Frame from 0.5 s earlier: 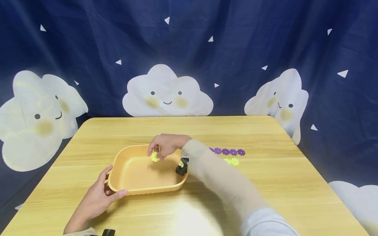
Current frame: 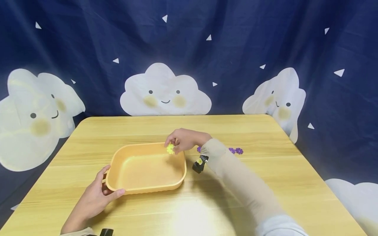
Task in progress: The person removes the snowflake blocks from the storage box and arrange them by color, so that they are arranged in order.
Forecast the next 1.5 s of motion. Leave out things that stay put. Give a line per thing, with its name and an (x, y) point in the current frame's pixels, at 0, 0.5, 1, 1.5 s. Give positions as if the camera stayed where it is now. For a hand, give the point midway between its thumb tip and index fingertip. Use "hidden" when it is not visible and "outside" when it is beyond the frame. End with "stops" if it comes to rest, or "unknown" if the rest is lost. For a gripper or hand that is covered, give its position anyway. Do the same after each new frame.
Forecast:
yellow snowflake block: (171, 149) (195, 145) (219, 149) (239, 157)
right hand: (169, 150) (194, 147) (218, 152) (237, 159)

